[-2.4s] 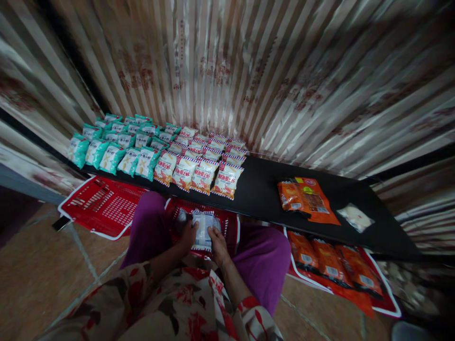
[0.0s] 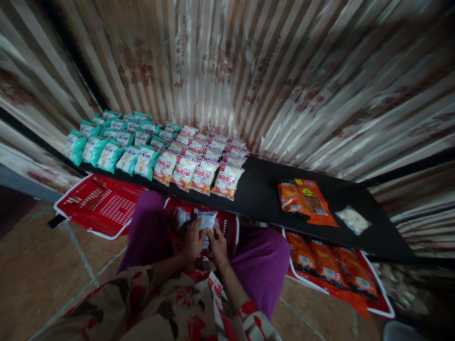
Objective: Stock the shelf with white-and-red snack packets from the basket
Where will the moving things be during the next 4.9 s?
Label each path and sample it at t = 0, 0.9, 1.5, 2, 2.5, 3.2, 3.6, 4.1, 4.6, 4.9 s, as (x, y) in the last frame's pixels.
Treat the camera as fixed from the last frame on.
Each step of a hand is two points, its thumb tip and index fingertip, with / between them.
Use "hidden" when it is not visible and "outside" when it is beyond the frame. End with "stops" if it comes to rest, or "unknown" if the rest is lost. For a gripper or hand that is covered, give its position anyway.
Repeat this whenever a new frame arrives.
white-and-red snack packet: (207, 226) (197, 222) (199, 227) (201, 232) (202, 235) (209, 235) (217, 234) (227, 228) (249, 210) (256, 204)
left hand: (202, 230)/(203, 222) (199, 225)/(198, 225) (202, 225)/(199, 227) (202, 223)/(201, 226) (203, 225)/(204, 228) (210, 229)/(209, 228) (217, 231)/(215, 228) (226, 226)/(224, 225) (247, 211)/(245, 211) (252, 204)/(249, 205)
right hand: (207, 229)/(208, 223) (202, 232)/(201, 223) (207, 232)/(201, 226) (210, 231)/(211, 227) (213, 229)/(206, 229) (217, 229)/(214, 227) (226, 231)/(222, 229) (235, 232)/(233, 223) (255, 216)/(253, 209) (262, 209)/(260, 204)

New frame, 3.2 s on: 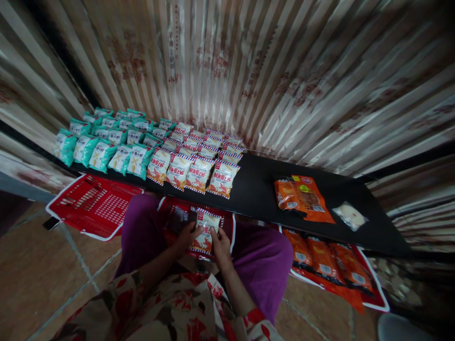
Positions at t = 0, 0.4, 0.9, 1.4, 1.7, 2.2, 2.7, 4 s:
white-and-red snack packet: (204, 234) (212, 234) (223, 227) (244, 209) (252, 202) (262, 188) (261, 176) (257, 153)
left hand: (205, 228)/(205, 227) (212, 231)/(211, 227) (221, 225)/(220, 224) (242, 210)/(240, 209) (247, 202)/(245, 204) (257, 187)/(254, 188) (257, 175)/(253, 176) (254, 167)/(250, 159)
right hand: (212, 229)/(210, 226) (221, 231)/(217, 229) (230, 231)/(229, 221) (250, 215)/(249, 208) (258, 208)/(256, 202) (267, 192)/(265, 187) (267, 178)/(263, 177) (261, 154)/(259, 158)

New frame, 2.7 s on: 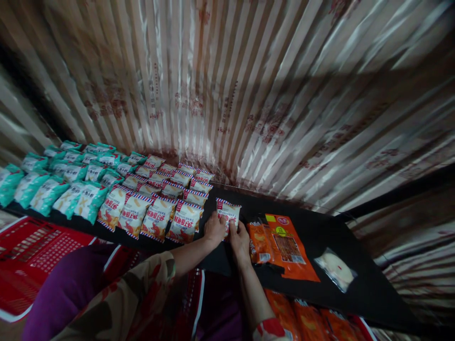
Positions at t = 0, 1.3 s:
white-and-red snack packet: (227, 217) (226, 189)
left hand: (223, 216)/(220, 216) (222, 205)/(220, 195)
right hand: (232, 221)/(232, 218) (230, 190)/(230, 193)

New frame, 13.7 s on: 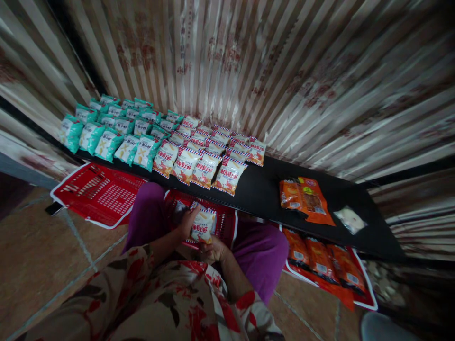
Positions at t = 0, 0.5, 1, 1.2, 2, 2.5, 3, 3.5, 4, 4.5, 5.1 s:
white-and-red snack packet: (203, 226) (198, 226) (198, 226) (199, 227) (205, 226) (215, 223) (231, 218) (246, 211) (259, 200) (261, 189) (263, 179)
left hand: (201, 206)/(203, 215) (194, 204)/(196, 214) (193, 205)/(196, 214) (194, 205)/(199, 215) (201, 214)/(201, 220) (212, 219)/(211, 213) (227, 221)/(227, 213) (242, 211)/(241, 204) (255, 204)/(250, 195) (252, 203)/(251, 189) (255, 198)/(253, 183)

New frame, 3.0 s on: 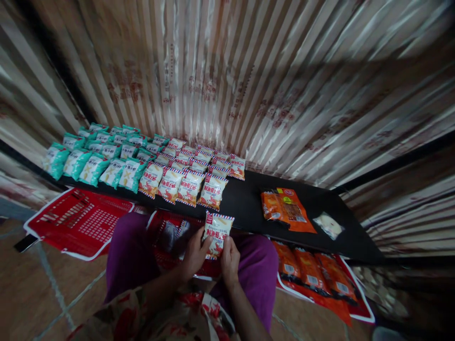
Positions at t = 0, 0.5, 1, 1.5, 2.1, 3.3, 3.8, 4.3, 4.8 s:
white-and-red snack packet: (216, 234) (230, 225) (242, 213) (244, 202) (244, 192) (239, 176) stops
left hand: (211, 237)/(211, 228) (224, 225)/(225, 218) (237, 218)/(233, 208) (236, 217)/(234, 202) (238, 212)/(236, 197) (238, 199)/(237, 186) stops
right hand: (226, 239)/(218, 240) (238, 232)/(235, 226) (250, 219)/(244, 217) (252, 205)/(246, 206) (253, 195)/(247, 197) (247, 178)/(243, 181) (246, 179)/(247, 175) (253, 172)/(249, 171) (254, 165)/(242, 171)

